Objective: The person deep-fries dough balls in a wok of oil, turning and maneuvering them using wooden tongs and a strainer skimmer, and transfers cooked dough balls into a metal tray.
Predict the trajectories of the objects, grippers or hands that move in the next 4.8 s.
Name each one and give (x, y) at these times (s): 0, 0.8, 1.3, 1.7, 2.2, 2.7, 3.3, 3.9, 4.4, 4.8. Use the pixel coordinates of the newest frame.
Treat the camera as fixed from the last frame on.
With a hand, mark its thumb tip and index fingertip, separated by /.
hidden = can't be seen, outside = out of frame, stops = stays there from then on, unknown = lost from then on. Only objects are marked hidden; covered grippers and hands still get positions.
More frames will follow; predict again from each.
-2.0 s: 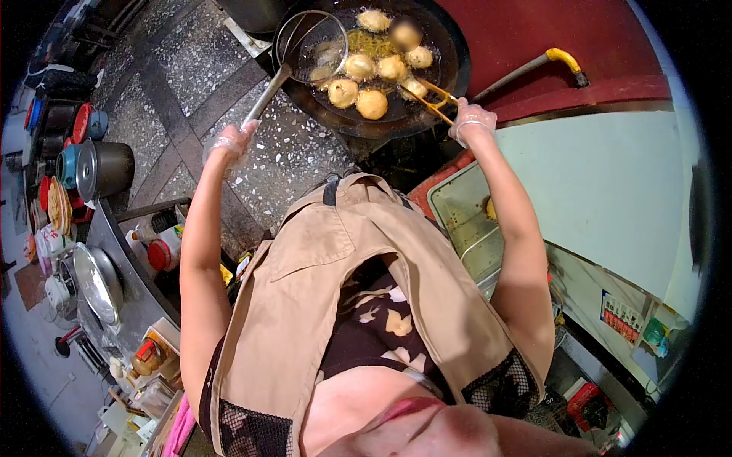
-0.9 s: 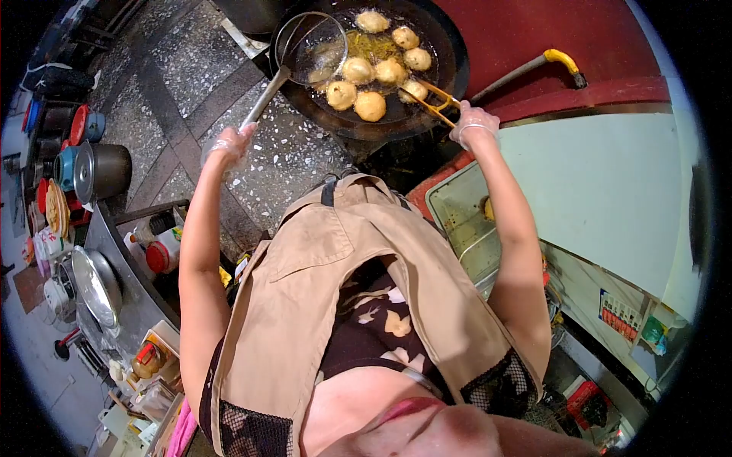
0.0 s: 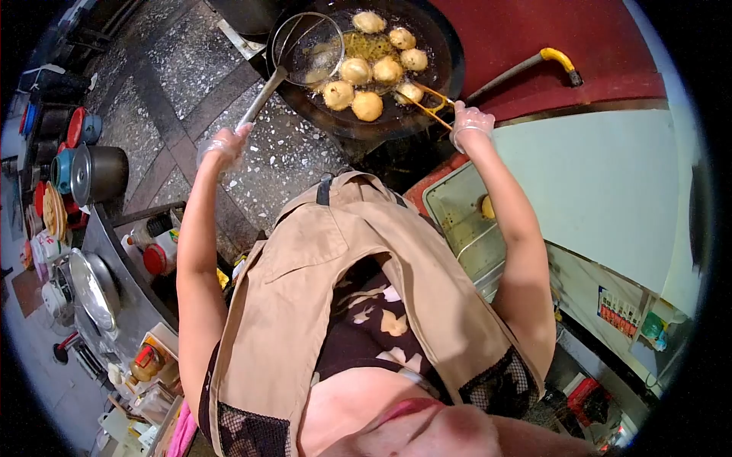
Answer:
metal mesh strainer skimmer: (303, 55) (303, 55) (303, 54) (303, 55) (302, 53) (317, 53) (298, 57) (296, 42) stops
wooden tongs: (432, 106) (394, 109) (381, 92) (389, 95) (388, 104) (365, 92) (413, 104) (418, 116) (429, 118) (432, 89)
fried dough ball: (408, 94) (396, 82) stops
fried dough ball: (356, 71) (356, 71) (356, 71) (356, 71) (359, 65) (342, 51) (312, 52) (309, 34) stops
left hand: (251, 124)/(236, 149) (251, 125)/(237, 148) (250, 125)/(237, 150) (250, 127)/(236, 148) (251, 142)/(238, 146) (280, 159)/(275, 162) (283, 159)/(282, 175) (275, 125)/(287, 148) (277, 127)/(289, 149) (281, 127)/(292, 148)
right hand: (462, 128)/(463, 111) (407, 138)/(428, 131) (389, 119)/(405, 116) (394, 112)/(405, 123) (396, 132)/(397, 139) (365, 121)/(374, 128) (398, 132)/(403, 139) (405, 146)/(404, 153) (420, 149)/(438, 150) (438, 119)/(462, 107)

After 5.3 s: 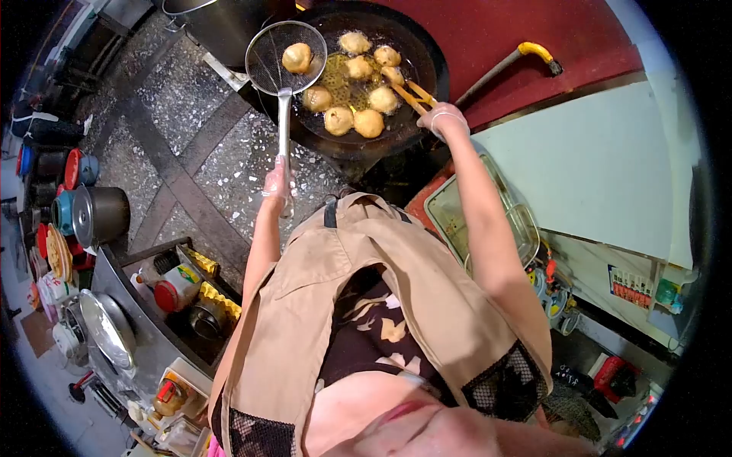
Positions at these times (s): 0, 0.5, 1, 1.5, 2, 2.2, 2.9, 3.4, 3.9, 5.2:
wooden tongs: (415, 97) (429, 89) (424, 90) (425, 88) (377, 66) (365, 60) (374, 56) (388, 56) (413, 124) (381, 135)
left hand: (281, 154)/(293, 175) (279, 155)/(293, 176) (281, 154)/(292, 176) (281, 155)/(293, 176) (280, 156)/(294, 177) (281, 155)/(294, 176) (281, 157)/(296, 177) (283, 156)/(296, 177) (291, 155)/(296, 175) (303, 158)/(304, 174)
right hand: (425, 123)/(437, 116) (445, 115)/(455, 109) (450, 102)/(451, 92) (455, 100)/(455, 91) (407, 83)/(415, 62) (386, 76)/(397, 57) (402, 74)/(410, 55) (412, 70)/(413, 56) (434, 157)/(440, 141) (406, 167)/(423, 151)

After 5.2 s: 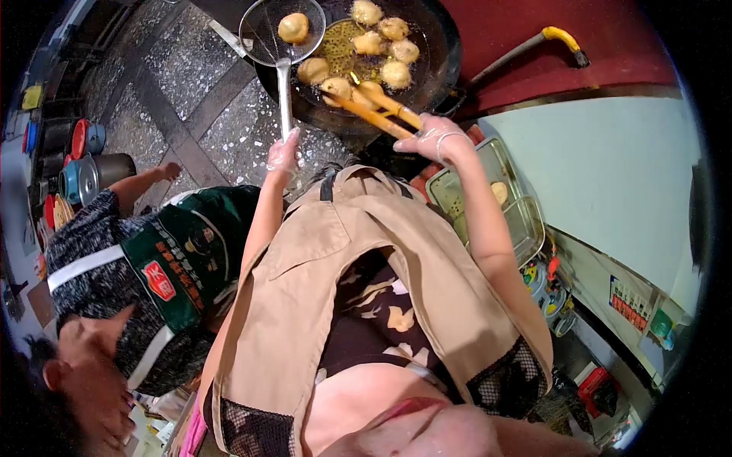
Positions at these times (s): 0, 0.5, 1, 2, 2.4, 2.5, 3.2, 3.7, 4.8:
wooden tongs: (377, 111) (371, 109) (369, 113) (361, 116) (357, 115) (357, 118) (369, 123) (355, 119) (346, 115)
fried dough ball: (335, 91) (337, 87) (330, 95) (330, 99) (327, 98) (329, 102) (342, 106) (330, 102) (320, 97)
right hand: (401, 148)/(424, 131) (392, 139)/(411, 133) (398, 146)/(412, 115) (376, 149)/(397, 132) (375, 151)/(396, 134) (376, 152)/(395, 134) (385, 156)/(405, 136) (374, 152)/(393, 137) (358, 148)/(380, 131)

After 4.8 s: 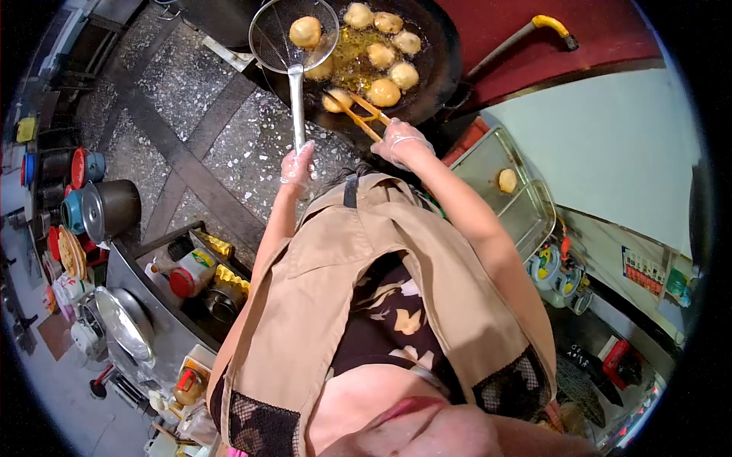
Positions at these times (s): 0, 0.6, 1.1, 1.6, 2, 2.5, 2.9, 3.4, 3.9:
metal mesh strainer skimmer: (294, 43) (314, 55) (317, 66) (315, 67) (312, 64) stops
wooden tongs: (364, 117) (351, 114) (354, 118) (362, 122) (348, 113) (375, 111) (389, 138) (405, 149) (391, 134)
fried dough ball: (305, 32) (329, 50) (332, 67) (330, 67) (328, 64) stops
fried dough ball: (336, 101) (327, 96) (329, 95) (329, 93) (321, 87) stops
left hand: (312, 144)/(310, 158) (291, 152)/(287, 165) (274, 154)/(260, 168) (274, 153)/(256, 169) (267, 140)/(252, 160) (260, 145)/(248, 161) (243, 130)/(234, 146) (245, 128)/(236, 142) (237, 134)/(229, 147)
right hand: (380, 147)/(397, 129) (363, 145)/(388, 125) (371, 152)/(392, 130) (378, 156)/(393, 146) (361, 144)/(376, 133) (392, 152)/(413, 142) (383, 179)/(400, 167) (395, 191)/(399, 192) (388, 183)/(393, 184)

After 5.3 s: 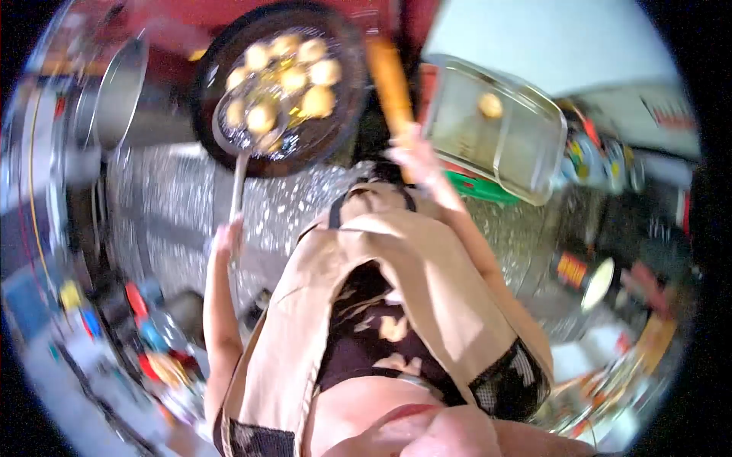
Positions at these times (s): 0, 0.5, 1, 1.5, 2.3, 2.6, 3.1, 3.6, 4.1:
wooden tongs: (392, 91) (467, 147) (477, 154) (486, 135) (476, 123) (466, 110) (455, 108) (365, 114) (322, 130)
fried dough ball: (261, 118) (259, 120) (259, 120) (265, 118) (266, 119) (268, 117) (266, 117) (258, 121) (250, 129)
fried dough ball: (489, 105) (489, 105) (489, 105) (492, 98) (473, 84) (456, 78) (453, 76) (318, 100) (308, 131)
right hand: (387, 154)/(397, 138) (459, 167)/(451, 168) (471, 166)/(462, 174) (470, 150)/(465, 155) (459, 142)/(461, 143) (454, 133)/(462, 139) (444, 126)/(443, 131) (413, 148)/(410, 127) (358, 118)/(345, 100)

